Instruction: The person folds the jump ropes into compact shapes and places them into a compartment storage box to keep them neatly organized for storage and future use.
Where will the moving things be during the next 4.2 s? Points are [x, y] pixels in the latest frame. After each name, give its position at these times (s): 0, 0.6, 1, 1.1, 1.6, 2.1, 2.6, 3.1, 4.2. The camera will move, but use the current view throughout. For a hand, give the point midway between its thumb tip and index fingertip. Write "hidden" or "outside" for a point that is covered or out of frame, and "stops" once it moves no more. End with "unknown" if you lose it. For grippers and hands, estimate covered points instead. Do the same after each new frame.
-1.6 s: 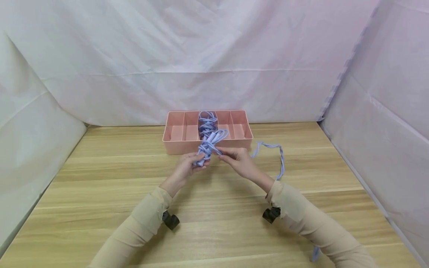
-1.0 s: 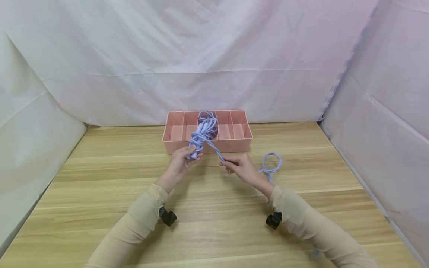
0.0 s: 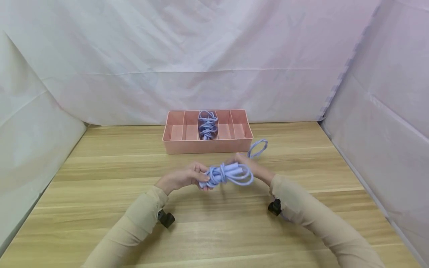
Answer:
light blue jump rope: [221, 174] [224, 192] [221, 175] [218, 170] [211, 156] [207, 147] [202, 141] [194, 139] [184, 137]
left hand: [212, 182] [217, 199] [215, 183] [215, 178] [209, 164] [205, 156] [199, 150] [193, 149] [183, 146]
right hand: [224, 171] [219, 161] [220, 150] [220, 148] [216, 155] [215, 160] [216, 173] [217, 174] [225, 168]

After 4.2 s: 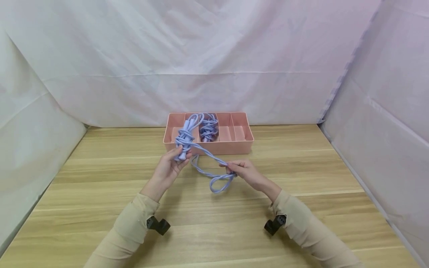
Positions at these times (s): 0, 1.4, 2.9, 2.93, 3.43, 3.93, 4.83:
light blue jump rope: [185, 138] [215, 176] [197, 143] [197, 142] [196, 141] [196, 141] [218, 175]
left hand: [184, 148] [209, 187] [196, 152] [195, 151] [195, 150] [193, 149] [212, 184]
right hand: [226, 170] [221, 164] [217, 170] [217, 169] [223, 169] [227, 174] [228, 168]

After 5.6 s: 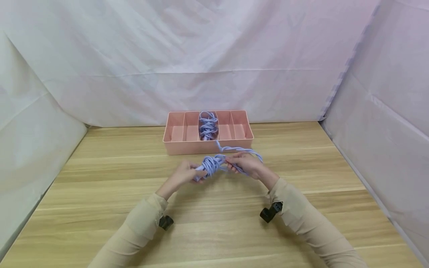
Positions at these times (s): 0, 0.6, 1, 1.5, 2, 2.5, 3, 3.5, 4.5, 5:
light blue jump rope: [211, 165] [206, 155] [203, 148] [199, 144] [198, 142] [195, 139] [206, 148] [218, 178] [216, 170] [205, 154]
left hand: [207, 176] [204, 166] [201, 158] [198, 155] [196, 153] [193, 150] [202, 160] [209, 186] [209, 180] [200, 165]
right hand: [226, 162] [214, 160] [214, 158] [218, 159] [221, 160] [222, 165] [218, 168] unknown

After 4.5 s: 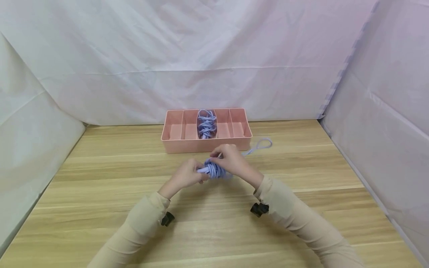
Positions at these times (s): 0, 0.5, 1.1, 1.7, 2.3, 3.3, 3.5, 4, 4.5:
light blue jump rope: [214, 169] [203, 153] [196, 146] [201, 148] [208, 157] [211, 178] [208, 178] [206, 176] [208, 180]
left hand: [207, 179] [198, 163] [193, 155] [197, 159] [202, 169] [201, 187] [198, 186] stops
right hand: [211, 158] [215, 156] [215, 166] [220, 162] [221, 160] [220, 165] [220, 164] [221, 167] [224, 171]

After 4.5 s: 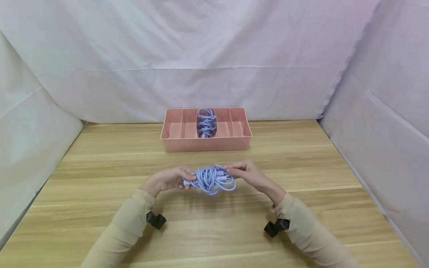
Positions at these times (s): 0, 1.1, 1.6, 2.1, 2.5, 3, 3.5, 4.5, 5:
light blue jump rope: [208, 179] [205, 189] [199, 187] [202, 184] [204, 180] [204, 175] [206, 175] [208, 172] [209, 169]
left hand: [197, 183] [193, 193] [188, 189] [191, 184] [194, 179] [194, 175] [196, 177] [199, 176] [200, 173]
right hand: [224, 171] [225, 165] [218, 178] [220, 184] [221, 182] [217, 182] [223, 166] [226, 166] [224, 159]

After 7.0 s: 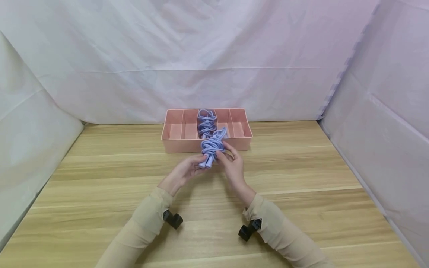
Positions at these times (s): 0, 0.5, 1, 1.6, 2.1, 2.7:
light blue jump rope: [212, 146] [218, 141] [225, 134] [227, 127] [227, 120] [226, 117]
left hand: [208, 158] [215, 153] [221, 145] [226, 140] [227, 131] [226, 127]
right hand: [220, 147] [225, 146] [234, 139] [236, 133] [236, 125] [232, 121]

